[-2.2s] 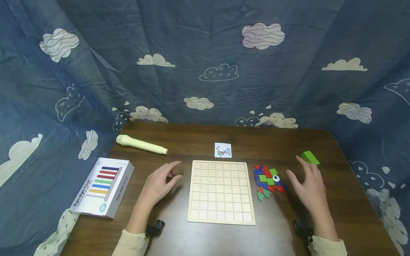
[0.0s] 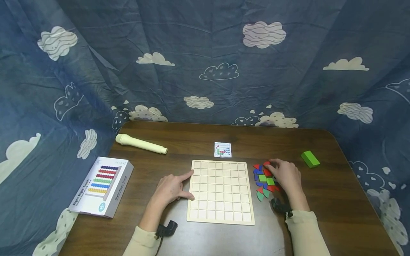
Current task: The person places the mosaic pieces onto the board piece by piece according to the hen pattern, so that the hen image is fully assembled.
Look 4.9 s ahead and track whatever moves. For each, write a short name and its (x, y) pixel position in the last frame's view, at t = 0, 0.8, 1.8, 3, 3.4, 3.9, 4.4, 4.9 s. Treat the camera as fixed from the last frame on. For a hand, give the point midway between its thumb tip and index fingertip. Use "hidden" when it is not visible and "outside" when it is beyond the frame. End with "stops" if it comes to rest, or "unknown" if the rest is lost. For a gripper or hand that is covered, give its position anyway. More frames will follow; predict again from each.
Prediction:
red quarter-circle mosaic piece: (267, 164) (215, 162) (204, 171) stops
right hand: (273, 163) (221, 161) (210, 169) (212, 167) (252, 158) (264, 165) (263, 163) (260, 161)

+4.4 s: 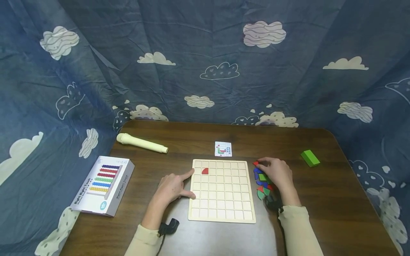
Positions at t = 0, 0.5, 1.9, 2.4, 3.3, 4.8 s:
red triangle mosaic piece: (256, 164) (253, 161) (197, 178) stops
right hand: (263, 163) (260, 161) (204, 177) (203, 177) (203, 176) (284, 177)

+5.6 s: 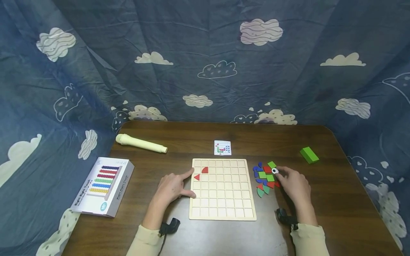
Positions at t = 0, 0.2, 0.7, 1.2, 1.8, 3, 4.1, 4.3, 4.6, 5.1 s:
white eye mosaic piece: (275, 171) (274, 171) (266, 166) (231, 165) (205, 176) stops
right hand: (282, 171) (282, 171) (273, 167) (238, 166) (212, 176) (211, 176) (220, 169) (233, 164) (265, 157) (281, 165)

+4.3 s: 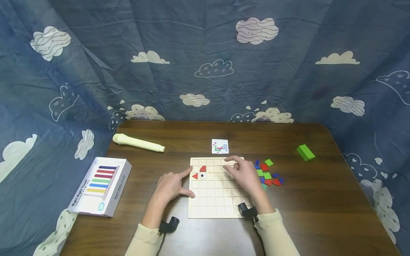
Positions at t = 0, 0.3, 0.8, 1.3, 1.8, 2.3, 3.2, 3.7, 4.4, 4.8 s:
green square mosaic piece: (268, 163) (269, 163) (269, 163) (270, 162) (271, 161) (242, 162) (202, 183) stops
right hand: (230, 162) (262, 155) (278, 163) (278, 162) (278, 162) (249, 163) (209, 182) (209, 182) (208, 182) (215, 177)

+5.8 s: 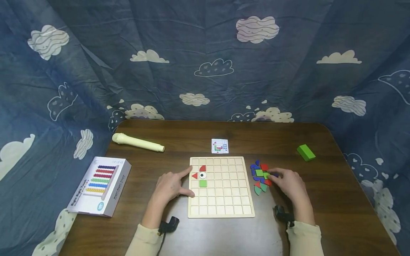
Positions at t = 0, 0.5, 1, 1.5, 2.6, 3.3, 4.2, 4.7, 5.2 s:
green square mosaic piece: (267, 175) (267, 175) (267, 175) (267, 173) (205, 186) (203, 191) stops
right hand: (273, 173) (274, 174) (273, 174) (274, 172) (213, 186) (209, 190) (238, 179) (264, 191) (263, 187)

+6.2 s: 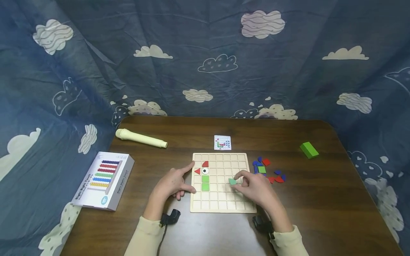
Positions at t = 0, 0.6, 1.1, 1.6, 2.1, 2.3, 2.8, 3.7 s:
teal-green quarter-circle mosaic piece: (233, 181) (206, 196) stops
right hand: (239, 183) (212, 195) (212, 194) (212, 195) (224, 185) (246, 173) (270, 168) (269, 169)

